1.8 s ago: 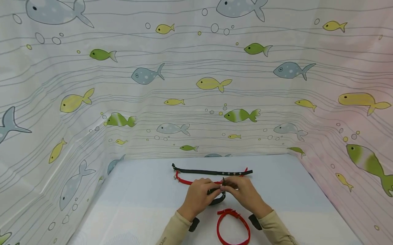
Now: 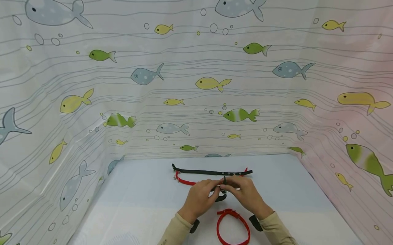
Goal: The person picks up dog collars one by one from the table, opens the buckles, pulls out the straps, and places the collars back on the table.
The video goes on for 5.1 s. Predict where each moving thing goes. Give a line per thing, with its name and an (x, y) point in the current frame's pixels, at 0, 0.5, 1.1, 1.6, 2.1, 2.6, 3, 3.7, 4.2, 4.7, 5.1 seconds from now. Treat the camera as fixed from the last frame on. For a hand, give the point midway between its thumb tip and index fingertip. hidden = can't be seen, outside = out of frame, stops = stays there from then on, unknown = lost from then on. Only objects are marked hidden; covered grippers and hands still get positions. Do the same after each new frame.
dark green dog collar: (220, 199) (225, 201) (223, 205) (225, 209) (223, 210) (225, 211) (227, 212) (227, 219) (223, 221) (216, 195) (212, 195)
left hand: (217, 186) (218, 193) (213, 187) (213, 188) (212, 188) (214, 188) (212, 187) (212, 186) (209, 184) (194, 175) (190, 177)
right hand: (218, 186) (215, 187) (220, 188) (221, 189) (221, 188) (221, 188) (221, 188) (219, 189) (221, 188) (233, 179) (235, 181)

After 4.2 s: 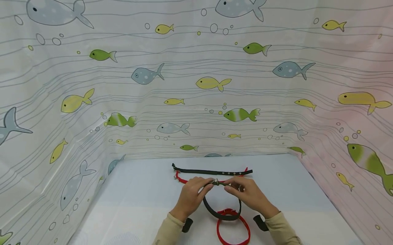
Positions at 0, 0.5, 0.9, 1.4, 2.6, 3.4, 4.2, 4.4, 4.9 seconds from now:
dark green dog collar: (223, 217) (214, 194) (212, 195) (210, 194) (191, 192) stops
red dog collar: (234, 229) (234, 229) (234, 229) (234, 229) (234, 229) (228, 224) (224, 211) (224, 206) (224, 206)
left hand: (209, 184) (195, 175) (190, 177) (176, 183) (212, 204) (223, 206) (220, 196) (219, 195) (222, 199)
right hand: (221, 187) (233, 179) (235, 180) (249, 185) (248, 184) (232, 196) (223, 198) stops

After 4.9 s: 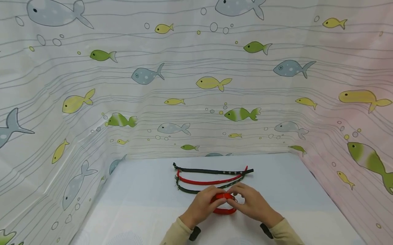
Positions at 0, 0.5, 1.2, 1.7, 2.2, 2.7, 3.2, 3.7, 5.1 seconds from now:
right hand: (223, 199) (223, 193) (224, 196) (223, 198) (225, 196) (225, 193) (223, 191) (223, 189) (219, 185)

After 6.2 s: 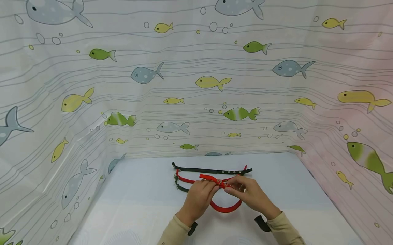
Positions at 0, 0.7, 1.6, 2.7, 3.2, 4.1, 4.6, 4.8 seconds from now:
red dog collar: (225, 206) (227, 207) (227, 209) (226, 211) (227, 213) (224, 212) stops

